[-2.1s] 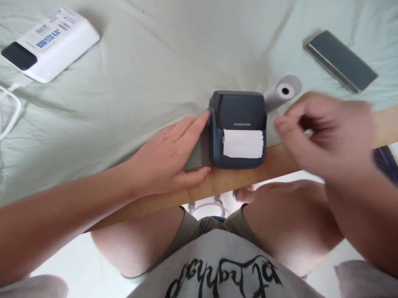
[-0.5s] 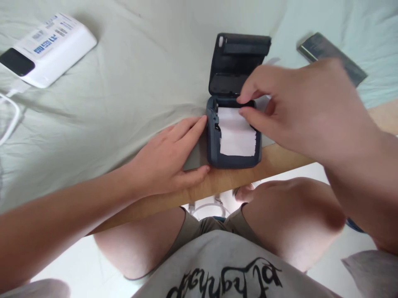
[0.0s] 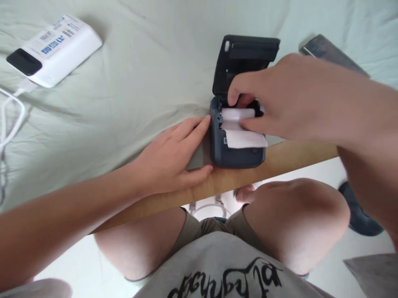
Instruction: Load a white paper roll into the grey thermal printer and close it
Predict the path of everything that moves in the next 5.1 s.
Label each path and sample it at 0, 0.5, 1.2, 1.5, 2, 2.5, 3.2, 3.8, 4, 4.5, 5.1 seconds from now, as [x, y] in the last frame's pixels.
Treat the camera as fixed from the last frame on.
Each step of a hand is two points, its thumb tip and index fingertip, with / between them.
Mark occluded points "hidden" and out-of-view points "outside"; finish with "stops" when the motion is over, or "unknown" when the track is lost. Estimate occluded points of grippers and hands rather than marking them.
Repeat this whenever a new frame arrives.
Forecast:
white paper roll with wide black core: [241, 123] [339, 80] [326, 77] [319, 75] stops
white paper roll with narrow core: [277, 96] [277, 96] [277, 96] [273, 104] [276, 109] [275, 112] [268, 91] [244, 103] [246, 102] [244, 118] [237, 130]
left hand: [206, 164]/[214, 117] [206, 162]/[214, 118] [207, 161]/[216, 118] [204, 157]/[209, 118] [204, 160]/[212, 117] [205, 161]/[214, 117] [205, 164]/[215, 116] [205, 162]/[214, 116] [204, 165]/[215, 116] [204, 163]/[214, 116] [201, 165]/[228, 156]
right hand: [241, 123]/[249, 108] [297, 83]/[323, 89] unknown

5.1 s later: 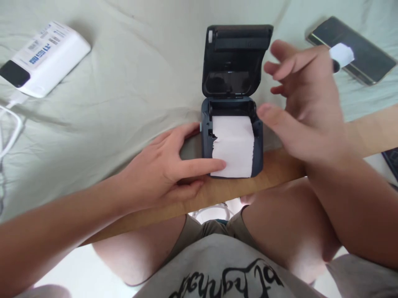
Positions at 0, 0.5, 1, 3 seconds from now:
white paper roll with narrow core: [233, 135] [236, 152] [242, 143] [242, 143]
left hand: [195, 172]/[224, 164] [199, 174]/[225, 157] [206, 170]/[226, 117] [202, 187]/[202, 108]
right hand: [254, 112]/[260, 87] [240, 124]/[231, 99] [248, 124]/[238, 94] [258, 100]/[232, 93]

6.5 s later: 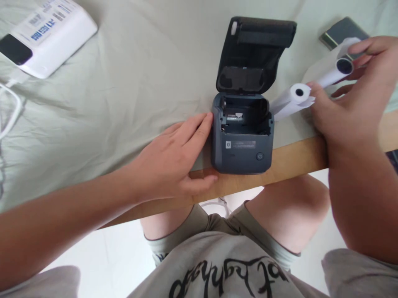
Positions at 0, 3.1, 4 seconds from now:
white paper roll with wide black core: [331, 70] [249, 147] [249, 147]
left hand: [212, 170]/[217, 116] [207, 169]/[238, 149] [208, 172]/[213, 113]
right hand: [291, 102]/[334, 57] [281, 135]/[254, 114] [259, 142]/[259, 95]

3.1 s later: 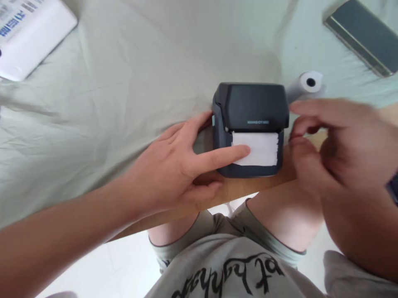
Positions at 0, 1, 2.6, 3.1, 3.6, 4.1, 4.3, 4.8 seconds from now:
white paper roll with wide black core: [256, 147] [256, 147] hidden [353, 74] [361, 75] stops
white paper roll with narrow core: [305, 86] [305, 86] [305, 86] [305, 86] [290, 92] [275, 97] [262, 99] [254, 128]
left hand: [210, 172]/[244, 150] [211, 176]/[213, 111] [212, 175]/[221, 114] [213, 175]/[220, 115] [210, 174]/[222, 114] [213, 175]/[219, 113] [206, 174]/[221, 112] [214, 174]/[236, 115]
right hand: [291, 133]/[261, 110] [264, 140]/[264, 89] unknown

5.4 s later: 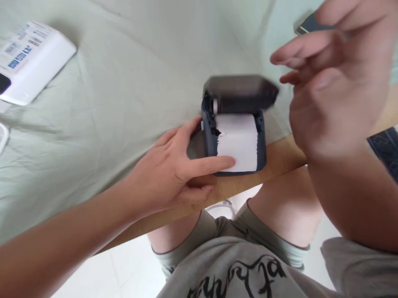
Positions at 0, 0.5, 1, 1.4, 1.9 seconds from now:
grey thermal printer: [235, 126] [236, 132] [234, 132] [231, 128] [243, 119]
white paper roll with narrow core: [237, 137] [241, 149] stops
left hand: [202, 173]/[229, 159] [204, 173]/[224, 133] [205, 172]/[203, 108] [205, 166]/[204, 114] [213, 169]/[209, 106]
right hand: [301, 97]/[281, 39] [245, 122]/[232, 96] [255, 116]/[241, 90] [246, 117]/[244, 93] [249, 105]/[252, 91]

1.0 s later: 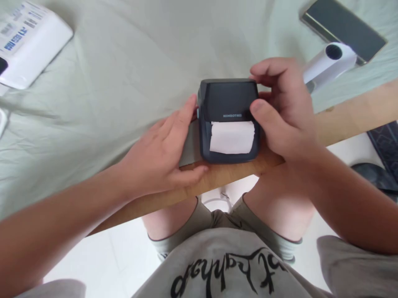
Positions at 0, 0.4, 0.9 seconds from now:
grey thermal printer: [229, 121] [226, 117] [239, 109]
left hand: [199, 161]/[198, 96] [199, 156]/[199, 103] [208, 159]/[205, 96]
right hand: [248, 103]/[237, 77] [241, 106]/[240, 81] [245, 93]/[248, 79]

